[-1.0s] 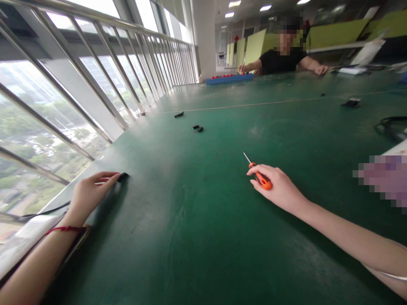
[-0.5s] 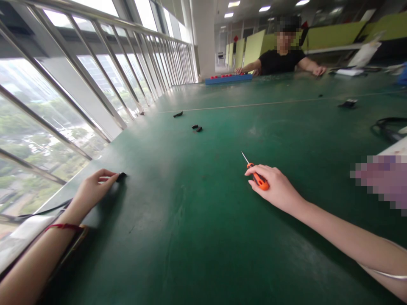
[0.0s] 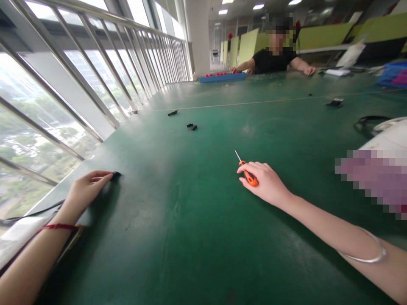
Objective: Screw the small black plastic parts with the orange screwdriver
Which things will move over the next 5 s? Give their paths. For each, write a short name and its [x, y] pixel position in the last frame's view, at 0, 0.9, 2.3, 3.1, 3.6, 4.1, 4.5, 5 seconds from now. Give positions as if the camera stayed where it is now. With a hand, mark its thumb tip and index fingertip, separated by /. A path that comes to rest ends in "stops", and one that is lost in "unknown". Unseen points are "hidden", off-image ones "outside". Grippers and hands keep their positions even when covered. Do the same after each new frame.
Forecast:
orange and black screwdriver: [245, 171] [248, 169] [267, 205] [267, 203] [270, 201] [268, 200] [268, 198] [270, 192]
small black plastic part: [116, 175] [190, 163] [224, 171] [225, 172] stops
left hand: [112, 177]/[111, 176] [192, 165]/[192, 163] [225, 174]/[230, 170] [227, 174]/[229, 172] stops
right hand: [243, 179]/[240, 176] [241, 176]/[239, 163] [256, 201]/[251, 203] [257, 198]/[253, 200] [258, 195]/[255, 198] [257, 195]/[254, 197] [258, 193]/[255, 197] [258, 190]/[256, 185]

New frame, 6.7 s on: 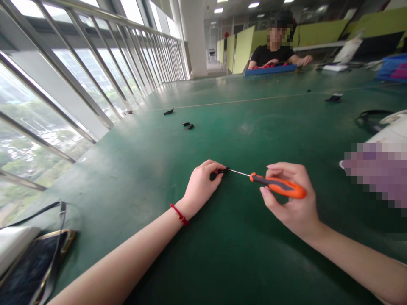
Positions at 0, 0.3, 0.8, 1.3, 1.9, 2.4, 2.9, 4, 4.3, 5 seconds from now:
right hand: [263, 188]/[268, 173] [262, 188]/[265, 176] [260, 188]/[261, 178] [261, 189]/[262, 178] [260, 189]/[261, 181] [260, 188]/[261, 177] [261, 187]/[266, 171] [260, 189]/[263, 175] [259, 189]/[261, 179] [259, 188]/[264, 172]

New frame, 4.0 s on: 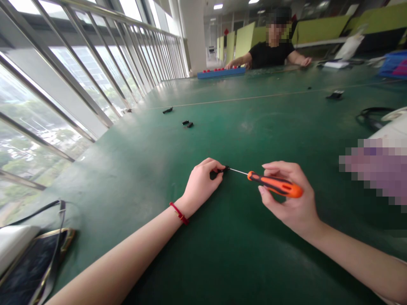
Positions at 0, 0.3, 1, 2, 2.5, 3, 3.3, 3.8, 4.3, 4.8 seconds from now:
orange and black screwdriver: [266, 181] [266, 182] [268, 181] [256, 143] [234, 135] [239, 136] [243, 131] [241, 134] stops
right hand: [260, 187]/[263, 173] [259, 187]/[260, 177] [259, 186]/[264, 170] [254, 147]/[266, 126] [232, 128]/[228, 124] [231, 131]/[240, 129] [238, 121]/[246, 121] [235, 124]/[244, 124] stops

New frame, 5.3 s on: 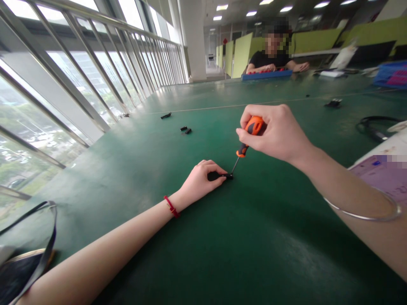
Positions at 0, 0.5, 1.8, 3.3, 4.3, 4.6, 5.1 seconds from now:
right hand: [239, 135]/[247, 136] [243, 136]/[237, 133] [242, 136]/[243, 136] [237, 136]/[241, 140] [236, 139]/[239, 142] [237, 138]/[240, 141] [242, 142]/[240, 133]

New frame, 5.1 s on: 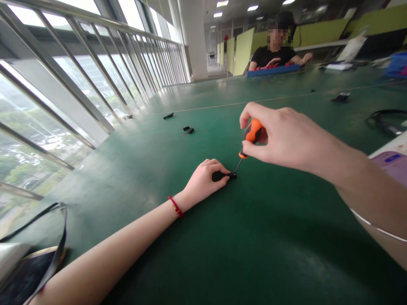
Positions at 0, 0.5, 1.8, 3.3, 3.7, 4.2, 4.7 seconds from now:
right hand: [246, 141]/[244, 132] [246, 139]/[251, 138] [243, 139]/[248, 138] [246, 141]/[246, 135] [246, 144]/[245, 132] [239, 135]/[242, 131] [241, 140]/[243, 128]

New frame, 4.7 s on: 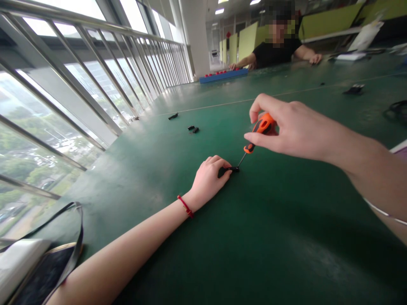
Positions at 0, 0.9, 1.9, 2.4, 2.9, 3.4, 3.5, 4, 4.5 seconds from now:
right hand: [250, 137]/[250, 125] [250, 140]/[250, 132] [250, 134]/[256, 138] [250, 134]/[257, 139] [248, 134]/[256, 138] [251, 132]/[258, 136] [251, 132]/[258, 136] [249, 130]/[254, 134] [253, 135]/[249, 127]

